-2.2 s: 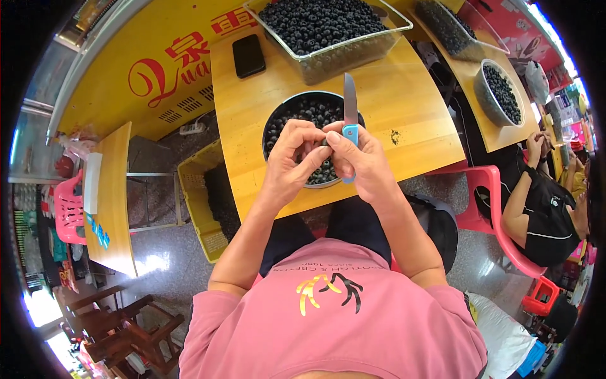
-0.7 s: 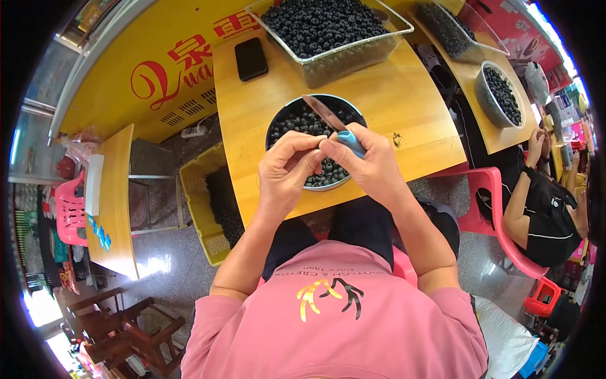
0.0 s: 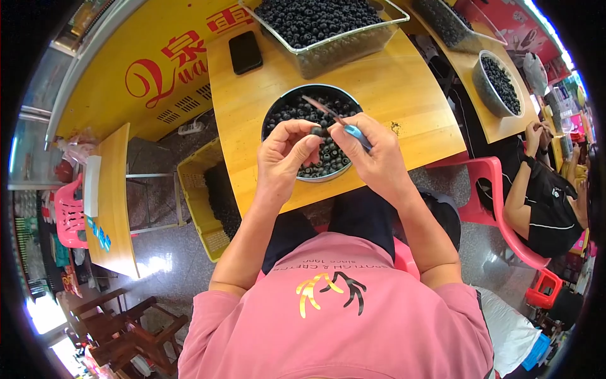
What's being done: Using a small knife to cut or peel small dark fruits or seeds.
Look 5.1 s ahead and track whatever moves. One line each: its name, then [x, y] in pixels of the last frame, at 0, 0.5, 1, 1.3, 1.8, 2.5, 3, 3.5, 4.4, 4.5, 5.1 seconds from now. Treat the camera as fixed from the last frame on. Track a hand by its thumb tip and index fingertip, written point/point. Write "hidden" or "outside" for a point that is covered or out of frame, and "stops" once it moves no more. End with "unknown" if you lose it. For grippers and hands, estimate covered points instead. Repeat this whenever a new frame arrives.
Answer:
small knife with blue handle: [339, 120] [331, 138] [327, 141] [344, 110] [362, 114] [361, 118] [357, 108] [350, 106] [330, 128] stops
small dark round fruit: [319, 133] [317, 132] [317, 135] [234, 164] hidden hidden hidden hidden hidden hidden hidden
left hand: [314, 138]/[312, 128] [316, 139]/[314, 129] [312, 144]/[312, 137] [237, 171]/[233, 163] [215, 176]/[208, 167] [311, 141]/[312, 128] [321, 130]/[318, 121] [319, 137]/[318, 127] [317, 132]/[315, 124] [317, 133]/[316, 124] [319, 137]/[317, 127]
right hand: [338, 133]/[339, 132] [340, 141]/[341, 131] [338, 144]/[342, 137] [351, 118]/[357, 114] [364, 120]/[369, 118] [356, 129]/[354, 127] [335, 124]/[331, 122] [329, 123]/[327, 120] [339, 133]/[338, 120] stops

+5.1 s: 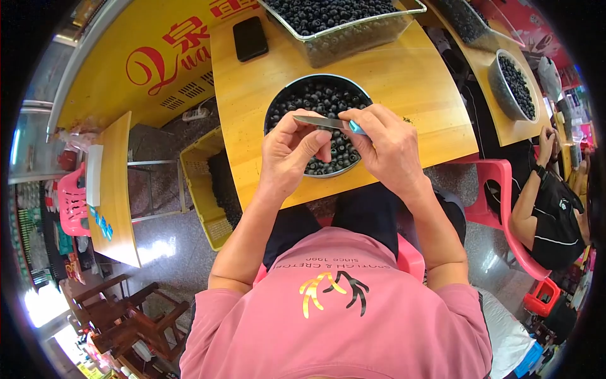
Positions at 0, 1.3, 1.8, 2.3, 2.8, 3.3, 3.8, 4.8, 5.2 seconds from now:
small knife with blue handle: [339, 124] [339, 119] [383, 103] [380, 113] [356, 106] [352, 103] [348, 104] [327, 124] [331, 123]
small dark round fruit: [323, 126] [317, 148] hidden hidden hidden hidden hidden hidden hidden
left hand: [325, 133]/[323, 121] [315, 158]/[313, 143] [220, 153]/[215, 146] [286, 115]/[290, 105] [319, 118]/[317, 105] [321, 128]/[321, 111] [319, 133]/[319, 116] [317, 124]/[317, 115] [317, 125]/[318, 115]
right hand: [351, 128]/[350, 115] [325, 136]/[320, 140] [368, 114]/[363, 116] [367, 122]/[360, 126] [337, 122]/[335, 116] [332, 118]/[330, 117] [333, 115]/[331, 121] [336, 131]/[337, 117] [342, 129]/[340, 115]

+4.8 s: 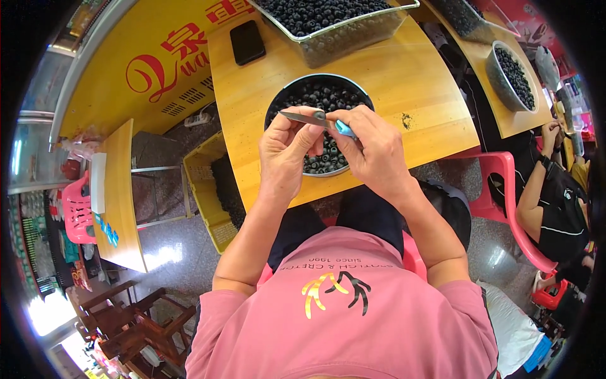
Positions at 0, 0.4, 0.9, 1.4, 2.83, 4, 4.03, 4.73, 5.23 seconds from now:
small knife with blue handle: [326, 123] [330, 121] [328, 109] [345, 110] [354, 105] [355, 101] [355, 102] [355, 98] [330, 125]
small dark round fruit: [319, 116] [319, 116] [315, 131] [319, 135] hidden hidden hidden hidden hidden
left hand: [316, 123]/[315, 114] [315, 124]/[316, 114] [312, 136]/[312, 127] [317, 144]/[316, 132] [326, 122]/[322, 105] [325, 132]/[324, 120] [324, 132]/[325, 120] [323, 129]/[323, 120] [320, 128]/[318, 117]
right hand: [335, 130]/[335, 115] [341, 127]/[338, 113] [343, 116]/[342, 104] [327, 126]/[325, 130] [340, 117]/[333, 119] [337, 117]/[333, 117] [337, 117]/[333, 117] [339, 114]/[332, 114] [339, 131]/[339, 119]

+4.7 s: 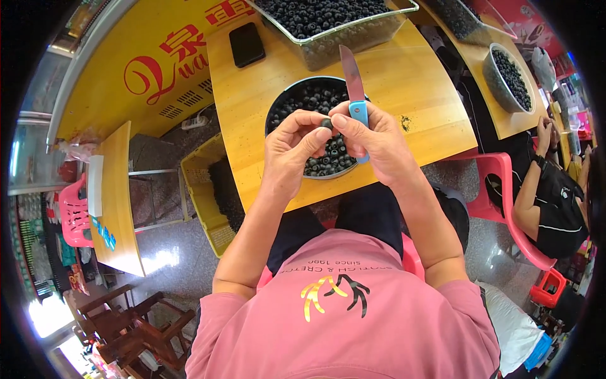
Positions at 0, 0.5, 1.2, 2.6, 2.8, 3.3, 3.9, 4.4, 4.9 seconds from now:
small knife with blue handle: [357, 100] [332, 128] [352, 106] [330, 126] [342, 111] [332, 133] [390, 103] [383, 113] [351, 111]
small dark round fruit: [326, 124] [323, 121] [323, 131] [315, 140] [316, 133] [310, 152] hidden hidden hidden
left hand: [325, 131]/[325, 122] [323, 130]/[321, 119] [323, 142]/[324, 133] [314, 147]/[315, 137] [315, 146]/[317, 137] [311, 162]/[311, 148] [222, 162]/[218, 155] [303, 133]/[301, 128] [329, 135]/[324, 118]
right hand: [341, 116]/[334, 117] [341, 133]/[341, 122] [353, 119]/[353, 113] [343, 132]/[340, 121] [343, 127]/[343, 118] [316, 149]/[315, 154] [384, 107]/[367, 108] [378, 122]/[364, 122] [335, 130]/[332, 125]

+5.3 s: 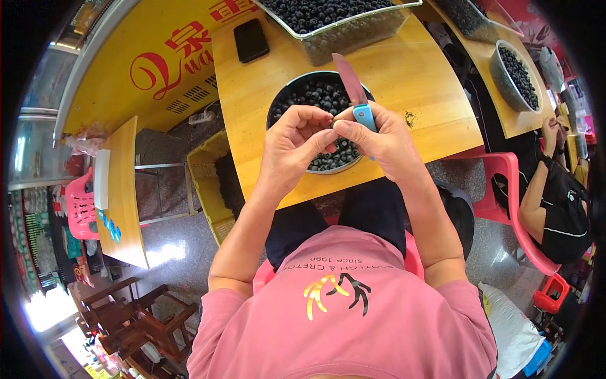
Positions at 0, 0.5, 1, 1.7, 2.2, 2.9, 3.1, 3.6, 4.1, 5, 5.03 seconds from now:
small knife with blue handle: [360, 102] [356, 100] [348, 99] [335, 110] [338, 112] [380, 102] [374, 106] [353, 105] [348, 106] stops
small dark round fruit: [333, 124] [332, 123] [322, 122] [313, 132] [312, 131] hidden hidden hidden hidden hidden hidden
left hand: [333, 132]/[329, 119] [330, 133]/[329, 118] [323, 130]/[323, 120] [310, 133]/[312, 123] [314, 143]/[315, 128] [255, 141]/[254, 130] [296, 122]/[296, 114] [321, 129]/[316, 101] [321, 126]/[316, 110] [327, 134]/[324, 123] [328, 135]/[325, 124]
right hand: [341, 123]/[338, 121] [342, 116]/[338, 118] [341, 115]/[340, 108] [346, 120]/[342, 111] [323, 126]/[319, 130] [365, 109]/[359, 114] [362, 114]/[357, 119] [340, 117]/[335, 119] [335, 118]/[326, 116] stops

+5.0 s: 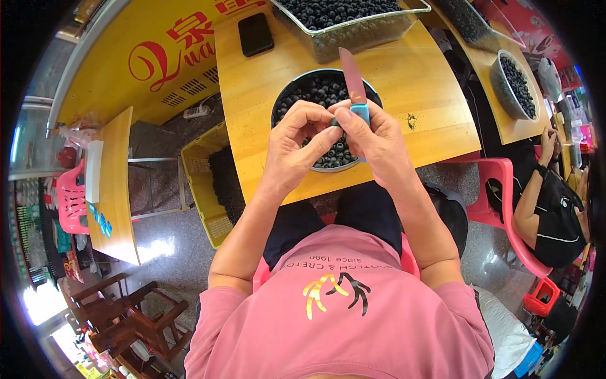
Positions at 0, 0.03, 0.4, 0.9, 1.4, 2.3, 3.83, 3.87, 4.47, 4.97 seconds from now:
small knife with blue handle: [358, 102] [358, 102] [360, 101] [343, 121] [351, 103] [366, 104] [366, 102] [365, 102] [366, 100] [361, 103]
small dark round fruit: [334, 122] [334, 122] [334, 122] [330, 115] [321, 124] [249, 143] hidden hidden hidden hidden
left hand: [336, 131]/[333, 121] [337, 132]/[334, 121] [336, 131]/[335, 120] [325, 122]/[326, 112] [319, 131]/[320, 121] [254, 152]/[250, 141] [343, 129]/[339, 116] [342, 129]/[339, 116] [336, 131]/[333, 119] [334, 131]/[328, 118]
right hand: [345, 111]/[334, 110] [344, 111]/[334, 110] [346, 111]/[334, 110] [348, 130]/[350, 116] [358, 115]/[357, 106] [345, 117]/[345, 121] [352, 114]/[341, 107] [352, 114]/[341, 108] [348, 112]/[344, 104] [347, 113]/[339, 109]

